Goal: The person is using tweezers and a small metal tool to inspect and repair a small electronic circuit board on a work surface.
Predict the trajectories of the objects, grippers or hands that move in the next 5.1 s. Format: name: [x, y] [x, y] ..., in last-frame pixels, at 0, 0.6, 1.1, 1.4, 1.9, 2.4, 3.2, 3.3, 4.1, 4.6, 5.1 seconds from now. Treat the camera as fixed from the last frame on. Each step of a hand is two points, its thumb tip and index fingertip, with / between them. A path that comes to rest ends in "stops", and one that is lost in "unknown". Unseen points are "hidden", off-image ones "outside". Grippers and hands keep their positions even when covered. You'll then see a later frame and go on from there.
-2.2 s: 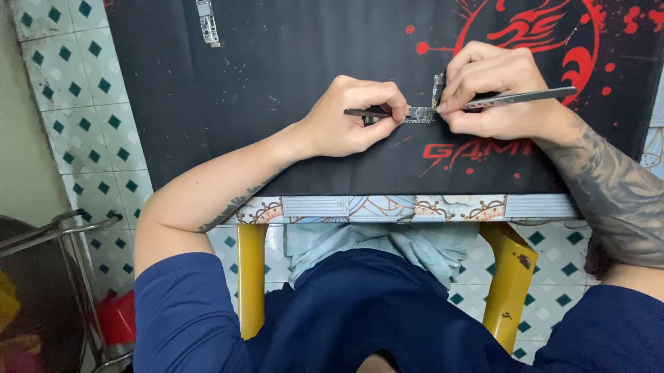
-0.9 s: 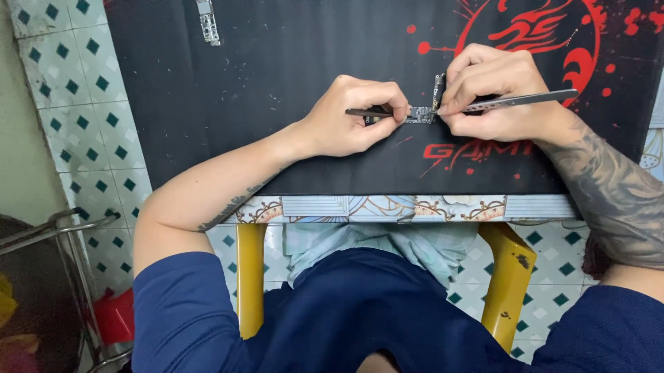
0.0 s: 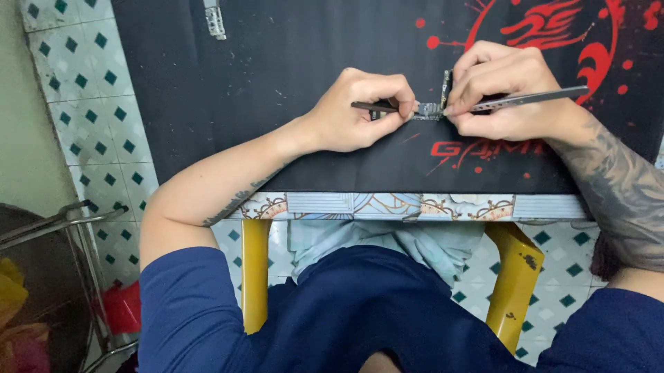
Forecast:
silver metal tweezers: [517, 99] [517, 100] [518, 98] [520, 97] [516, 98] [521, 98] [515, 99] [516, 98] [519, 95] [518, 96] [526, 85]
right hand: [444, 111]/[457, 115] [444, 111]/[457, 115] [442, 109]/[458, 114] [445, 105]/[461, 110] [443, 111]/[458, 115] [444, 107]/[460, 112] [447, 109]/[456, 115] [445, 109]/[456, 115] [443, 106]/[459, 110] [444, 108]/[458, 113] [450, 86]/[460, 92]

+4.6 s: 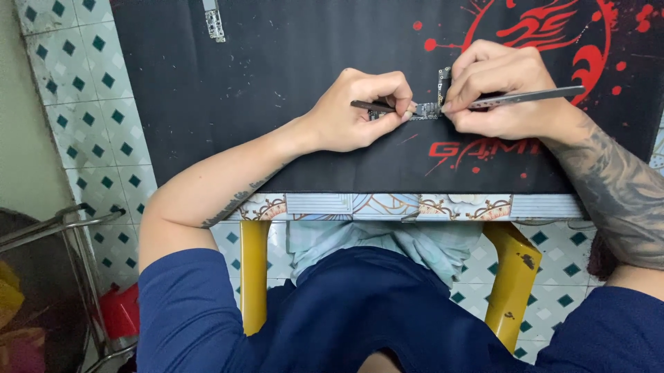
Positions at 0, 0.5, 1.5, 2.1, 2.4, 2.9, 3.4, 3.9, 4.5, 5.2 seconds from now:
silver metal tweezers: [514, 98] [522, 88] [480, 106] [511, 110] stops
right hand: [442, 111]/[455, 115] [447, 89]/[457, 95] [430, 105]/[441, 97] [446, 113]/[466, 113] [451, 120]/[469, 120] stops

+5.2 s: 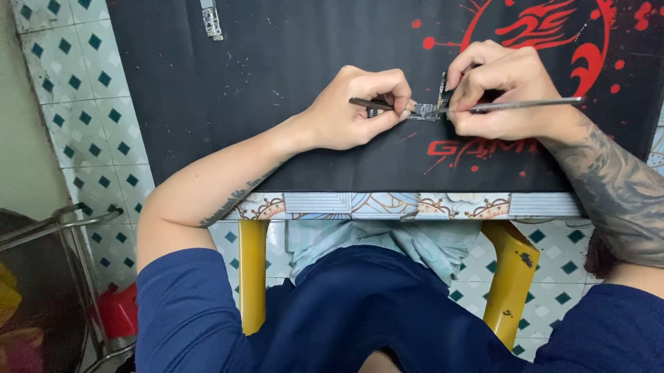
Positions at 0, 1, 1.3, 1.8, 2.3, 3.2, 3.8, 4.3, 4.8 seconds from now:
silver metal tweezers: [508, 106] [510, 105] [510, 104] [508, 108] [513, 102] [510, 103] [510, 104] [508, 104] [529, 137]
right hand: [449, 113]/[467, 118] [449, 113]/[467, 118] [450, 109]/[467, 115] [448, 119]/[466, 121] [450, 106]/[470, 113] [441, 117]/[465, 116] [441, 119]/[462, 120] [443, 117]/[464, 122] [464, 136]/[480, 140]

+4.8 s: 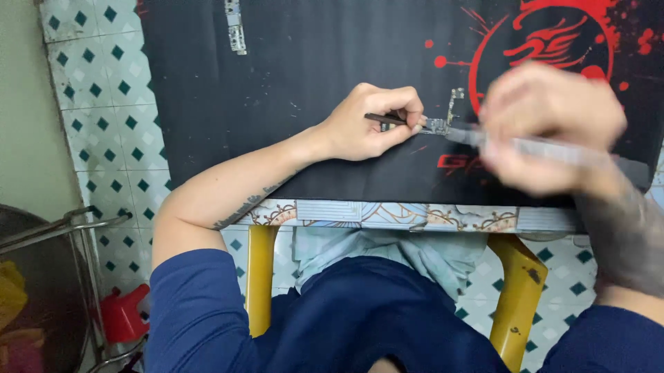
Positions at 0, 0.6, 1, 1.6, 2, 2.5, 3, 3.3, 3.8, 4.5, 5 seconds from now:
silver metal tweezers: [539, 150] [433, 341] [517, 184] [587, 53] [600, 47] [553, 41] [491, 93] [500, 92] [502, 96] [531, 104] [509, 118]
thin black metal tool: [395, 121] [433, 94] [461, 90] [474, 34] [446, 24] [379, 1] [386, 82] [388, 101] [387, 115] [391, 119] [394, 116]
left hand: [409, 123]/[409, 128] [465, 97]/[454, 98] [486, 82]/[487, 85] [498, 24]/[495, 27] [482, 13]/[478, 10] [421, 2]/[421, 10] [414, 84]/[420, 82] [419, 101]/[426, 99] [414, 113]/[423, 112] [417, 117]/[424, 118] [416, 118]/[424, 121]
right hand: [477, 148]/[493, 152] [439, 353]/[436, 336] [617, 144]/[603, 151] [562, 33]/[566, 17] [586, 16]/outside [508, 5]/[499, 13] [449, 75]/[447, 72] [455, 78]/[458, 71] [456, 83]/[463, 71] [461, 111]/[498, 110] [450, 137]/[474, 137]

